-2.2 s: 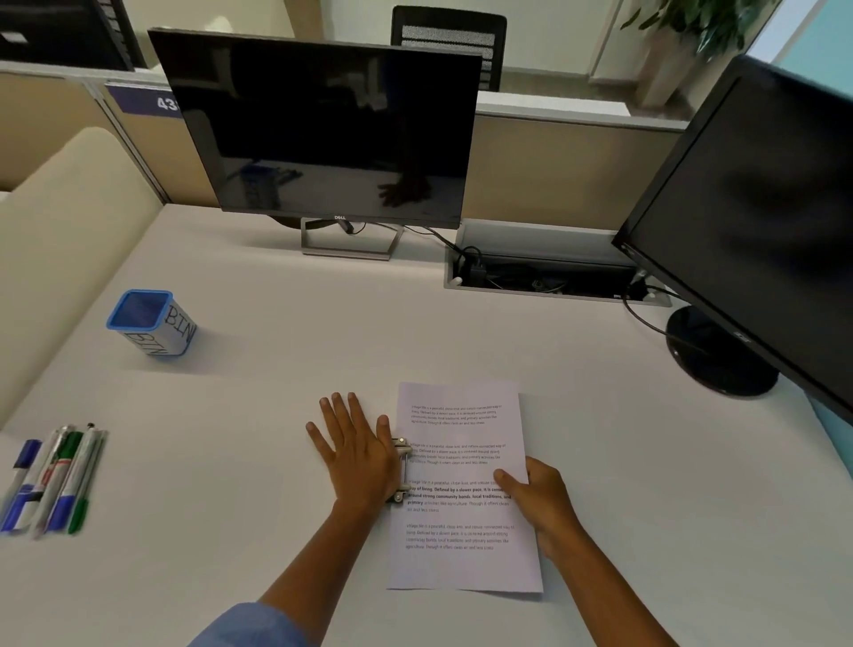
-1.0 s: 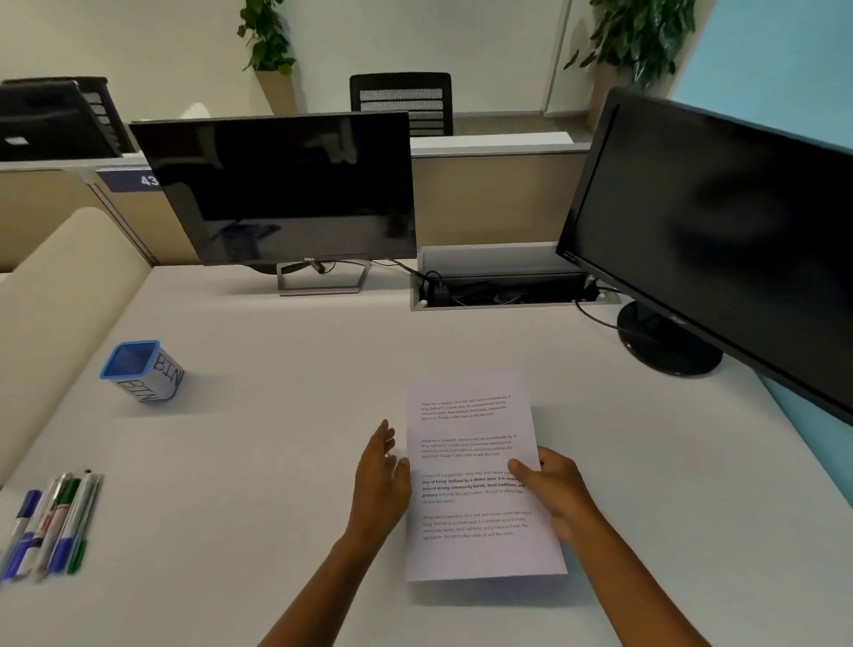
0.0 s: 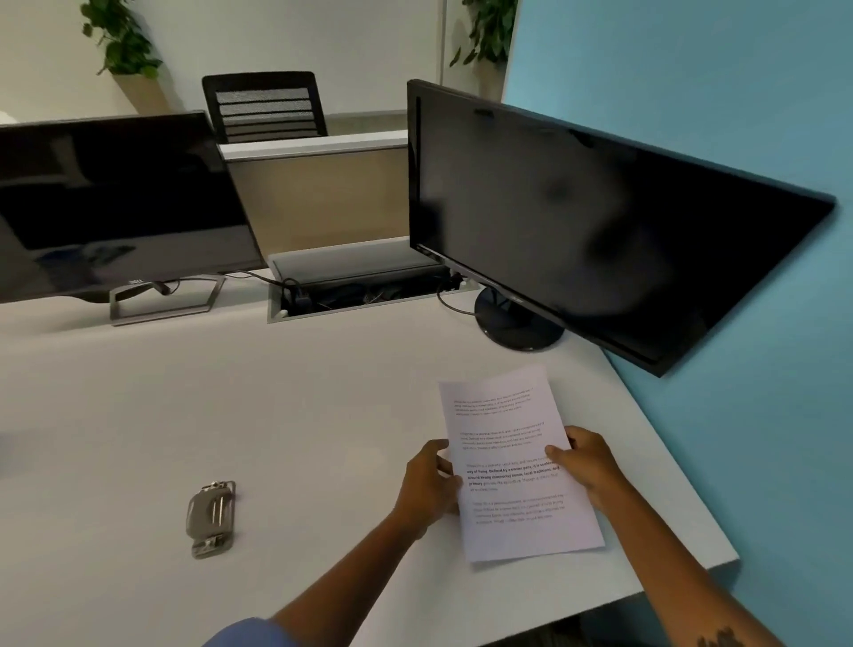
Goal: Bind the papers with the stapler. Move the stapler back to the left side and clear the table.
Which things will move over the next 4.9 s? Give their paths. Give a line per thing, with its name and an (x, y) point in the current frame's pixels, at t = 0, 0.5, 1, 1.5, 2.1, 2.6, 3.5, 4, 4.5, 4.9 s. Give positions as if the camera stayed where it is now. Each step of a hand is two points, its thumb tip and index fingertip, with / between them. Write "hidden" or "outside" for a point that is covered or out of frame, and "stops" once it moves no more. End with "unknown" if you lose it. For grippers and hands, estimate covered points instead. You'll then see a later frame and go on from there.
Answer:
printed white paper sheets: (514, 462) (562, 455) (566, 461) (557, 459) stops
silver metal hole punch (stapler): (211, 518) (211, 518) (211, 518) (211, 518) (211, 518) (211, 518) (208, 518) (156, 517) (4, 576) outside
left hand: (460, 481)/(455, 448) (529, 481)/(514, 440) (518, 482)/(503, 448) (490, 458)/(453, 425) (306, 464)/(280, 431) (180, 495)/(180, 482) (181, 519)/(192, 507) (125, 522)/(137, 509) outside outside
right hand: (550, 451)/(546, 442) (599, 437)/(606, 432) (602, 441)/(620, 424) (547, 426)/(566, 405) (355, 450)/(365, 418) (245, 493)/(243, 480) (221, 516)/(215, 505) (172, 516)/(169, 501) (18, 581)/(20, 559) outside

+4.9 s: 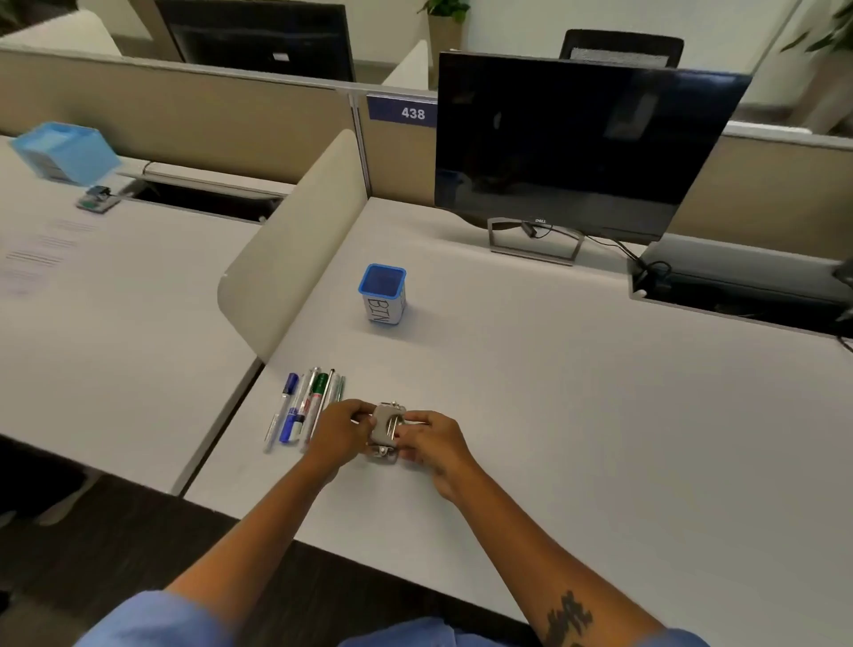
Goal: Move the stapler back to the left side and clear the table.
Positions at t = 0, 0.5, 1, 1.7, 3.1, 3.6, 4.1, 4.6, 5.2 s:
silver metal hole punch (stapler): (386, 431) (347, 424) stops
left hand: (370, 423)/(377, 412) (328, 415)/(336, 404) (337, 398)/(331, 385) (551, 412)/(517, 370) (566, 459)/(545, 417) (568, 461)/(544, 418) (570, 462)/(545, 418) (566, 464)/(546, 419) (565, 471)/(547, 425)
right hand: (400, 437)/(403, 421) (358, 428)/(363, 415) (377, 418)/(379, 405) (547, 428)/(560, 390) (628, 468)/(606, 443) (617, 495)/(606, 487) (608, 489)/(607, 491) (614, 506)/(607, 497) (658, 470)/(636, 465)

